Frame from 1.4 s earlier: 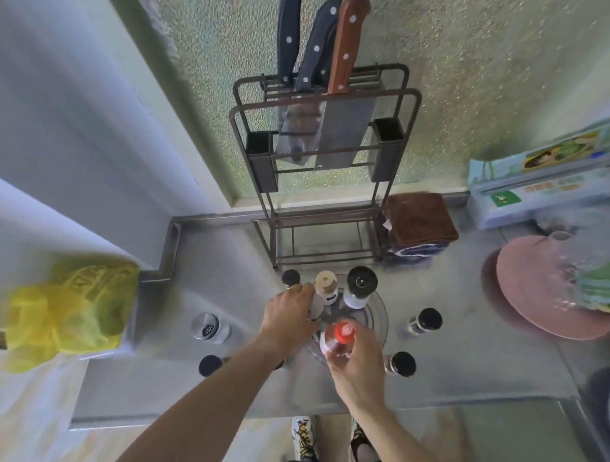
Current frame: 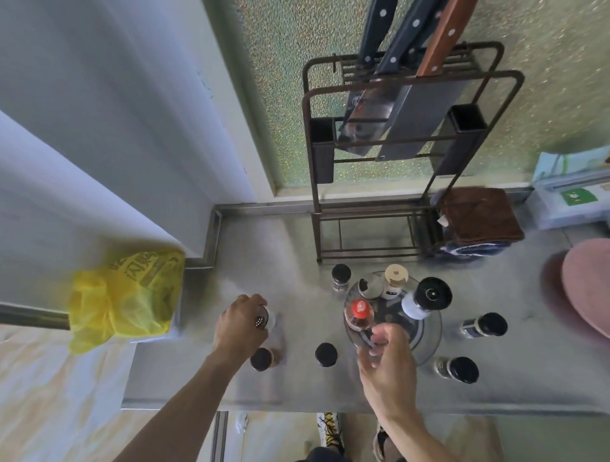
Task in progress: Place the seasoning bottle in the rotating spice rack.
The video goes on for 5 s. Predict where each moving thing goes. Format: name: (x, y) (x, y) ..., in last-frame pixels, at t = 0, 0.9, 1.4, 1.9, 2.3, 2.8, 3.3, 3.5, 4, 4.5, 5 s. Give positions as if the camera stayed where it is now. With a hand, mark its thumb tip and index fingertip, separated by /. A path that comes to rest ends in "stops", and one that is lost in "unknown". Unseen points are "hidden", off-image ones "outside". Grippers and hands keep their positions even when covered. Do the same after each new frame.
glass shaker with silver perforated lid: (262, 318) (407, 344) (380, 339) stops
black-capped spice jar: (457, 369) (457, 369) (457, 369) (466, 370) (451, 357) (411, 346) (408, 351) stops
black-capped spice jar with white label: (485, 326) (485, 326) (485, 326) (486, 326) (484, 330) (431, 340) (423, 347) stops
black-capped jar of brown spice: (264, 358) (264, 358) (264, 358) (264, 358) (264, 358) (264, 358) (264, 358) (264, 358) (267, 361) (369, 314) (397, 304)
black-capped glass spice jar: (326, 354) (326, 354) (326, 354) (326, 354) (326, 354) (326, 354) (326, 354) (326, 354) (324, 350) (456, 339) (418, 313)
left hand: (260, 331)/(265, 306) (406, 359)/(396, 341) (372, 354)/(381, 348) (466, 393)/(477, 359) (454, 381)/(470, 366) (405, 361)/(418, 346) (416, 369)/(414, 330) (348, 367)/(340, 338) (256, 374)/(262, 359) (378, 337)/(377, 311) (397, 307)/(404, 287)
right hand: (359, 351)/(373, 336) (383, 362)/(401, 331) (366, 359)/(379, 326) (512, 353)/(498, 314) (499, 349)/(498, 329) (440, 359)/(439, 331) (430, 370)/(431, 336) (420, 372)/(422, 340) (334, 365)/(318, 346) (446, 360)/(462, 334) (420, 324)/(425, 304)

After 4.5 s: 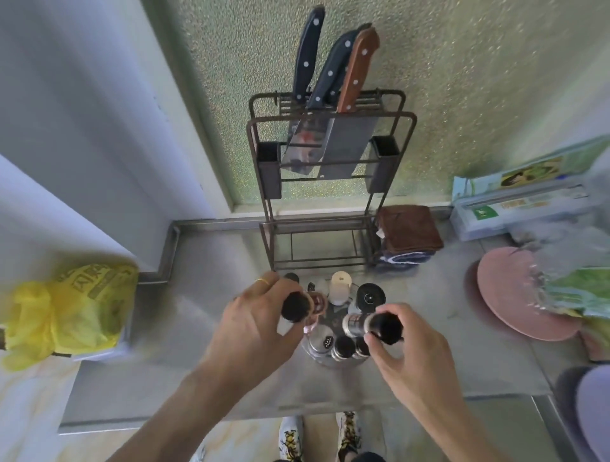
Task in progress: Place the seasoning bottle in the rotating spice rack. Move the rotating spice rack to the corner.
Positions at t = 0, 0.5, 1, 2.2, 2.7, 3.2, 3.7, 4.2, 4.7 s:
red-capped sauce bottle: (315, 304) (315, 304) (315, 304) (315, 304) (315, 304) (315, 304) (315, 304) (306, 318) (280, 314)
glass shaker with silver perforated lid: (321, 339) (321, 339) (321, 339) (321, 339) (321, 339) (321, 339) (321, 339) (323, 345) (297, 344)
small shaker with silver lid: (315, 287) (315, 287) (315, 287) (315, 287) (315, 287) (315, 287) (315, 287) (313, 294) (291, 290)
black-capped spice jar: (343, 348) (343, 348) (343, 348) (343, 348) (343, 348) (343, 348) (343, 348) (347, 350) (321, 349)
black-capped spice jar with white label: (362, 347) (362, 347) (362, 347) (362, 347) (362, 347) (362, 347) (362, 347) (366, 344) (341, 346)
black-capped jar of brown spice: (299, 306) (337, 305) (333, 310) (328, 311) (328, 311) (328, 311) (328, 311) (326, 313) (303, 310)
black-capped glass spice jar: (376, 326) (353, 311) (341, 317) (346, 322) (346, 322) (346, 322) (346, 322) (344, 322) (323, 321)
black-capped jar with dark label: (291, 279) (291, 279) (291, 279) (319, 259) (389, 308) (380, 300) (369, 317) (368, 321) (348, 322)
round clear rotating spice rack: (341, 326) (341, 326) (341, 326) (341, 326) (341, 326) (341, 326) (341, 326) (338, 326) (318, 326)
left hand: (303, 323)/(302, 300) (334, 306)/(341, 289) (335, 313)/(332, 305) (273, 319)/(281, 308) (325, 356)/(323, 322) (328, 357)/(324, 329) (304, 358)/(302, 340) (314, 352)/(299, 334) (284, 346)/(281, 330)
right hand: (364, 343)/(376, 319) (353, 320)/(357, 302) (342, 317)/(344, 309) (313, 264)/(319, 246) (386, 315)/(397, 306) (376, 304)/(386, 301) (375, 317)/(389, 324) (379, 313)/(370, 312) (354, 317)/(349, 318)

